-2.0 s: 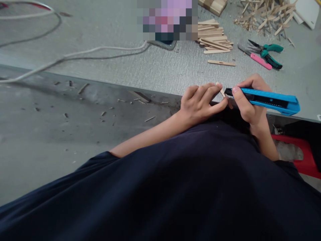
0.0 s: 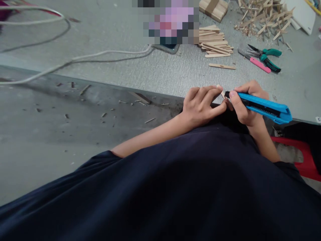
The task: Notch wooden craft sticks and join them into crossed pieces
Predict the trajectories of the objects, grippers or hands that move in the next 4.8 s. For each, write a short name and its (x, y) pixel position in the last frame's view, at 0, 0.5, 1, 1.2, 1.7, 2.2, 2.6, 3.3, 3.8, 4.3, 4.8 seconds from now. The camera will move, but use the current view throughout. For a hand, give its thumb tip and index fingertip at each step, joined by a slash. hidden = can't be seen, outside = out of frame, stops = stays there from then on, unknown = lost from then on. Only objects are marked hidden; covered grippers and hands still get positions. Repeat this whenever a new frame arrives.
blue utility knife: (260, 106) (262, 107) (281, 103) (270, 101) (267, 101) (266, 97) (263, 92) (262, 97) (262, 101) (264, 107) (263, 109)
left hand: (217, 103)/(224, 103) (218, 103)/(225, 103) (218, 104)/(228, 102) (218, 104)/(227, 102) (218, 105)/(226, 101) (218, 103)/(226, 103) (218, 103)/(227, 102) (222, 108)/(223, 103) (224, 114)/(219, 104) (217, 105)/(217, 103) (217, 105)/(221, 103)
right hand: (229, 91)/(232, 96) (232, 91)/(233, 96) (255, 85)/(251, 95) (241, 87)/(241, 95) (236, 88)/(238, 97) (234, 87)/(238, 95) (226, 85)/(236, 92) (233, 87)/(238, 96) (232, 89)/(235, 96) (232, 95)/(236, 99) (231, 97)/(235, 100)

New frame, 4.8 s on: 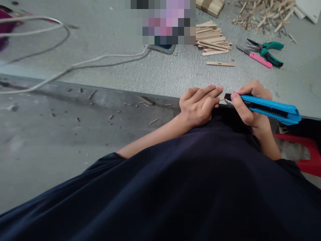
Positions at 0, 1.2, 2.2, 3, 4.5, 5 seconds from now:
blue utility knife: (264, 106) (256, 116) (263, 108) (261, 111) (264, 106) (263, 102)
left hand: (217, 104)/(221, 101) (222, 108)/(223, 99) (221, 107)/(225, 100) (222, 110)/(223, 99) (217, 105)/(221, 100) (218, 104)/(221, 101)

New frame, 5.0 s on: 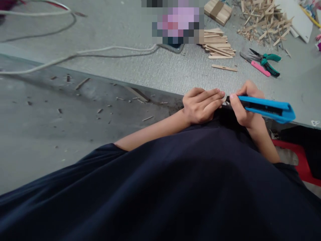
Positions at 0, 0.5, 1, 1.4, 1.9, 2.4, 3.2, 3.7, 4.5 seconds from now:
blue utility knife: (261, 106) (261, 117) (261, 115) (255, 120) (261, 117) (276, 110) (267, 110) (260, 110) (259, 110)
right hand: (229, 96)/(236, 101) (239, 99)/(242, 101) (235, 98)/(237, 102) (231, 102)/(235, 105) (234, 101)/(236, 103) (252, 94)/(251, 98) (239, 96)/(242, 100) (233, 98)/(236, 100) (228, 100)/(235, 103)

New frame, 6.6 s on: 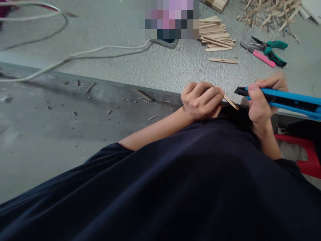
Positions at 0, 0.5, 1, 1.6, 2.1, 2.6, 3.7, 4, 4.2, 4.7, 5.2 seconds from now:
blue utility knife: (281, 100) (269, 102) (266, 106) (285, 99) (244, 81) (240, 73) stops
wooden craft stick: (228, 99) (228, 100) (227, 98) (227, 101) (230, 61) (247, 2) (242, 8) (244, 11) stops
green-handled pliers: (269, 49) (269, 49) (269, 49) (269, 49) (269, 49) (257, 51) (262, 36) stops
left hand: (221, 102)/(222, 96) (222, 103)/(224, 96) (222, 101)/(223, 96) (225, 105)/(221, 99) (223, 60)/(217, 64) (243, 8)/outside (242, 17)/(236, 16) (240, 21)/(236, 20) (239, 22)/(236, 21) (239, 23)/(235, 20) (238, 24)/(235, 21)
right hand: (246, 86)/(244, 92) (231, 92)/(236, 97) (229, 95)/(235, 100) (257, 79)/(257, 82) (240, 66)/(232, 68) (249, 59)/(244, 43) (255, 45)/(252, 39) (253, 45)/(249, 38) (252, 46)/(248, 40) stops

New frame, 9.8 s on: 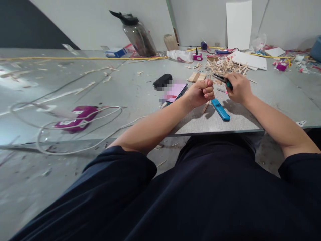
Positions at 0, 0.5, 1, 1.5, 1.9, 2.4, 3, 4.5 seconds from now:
right hand: (227, 87)/(222, 80) (224, 90)/(220, 85) (221, 91)/(222, 88) (224, 92)/(221, 89) (223, 93)/(221, 91) unknown

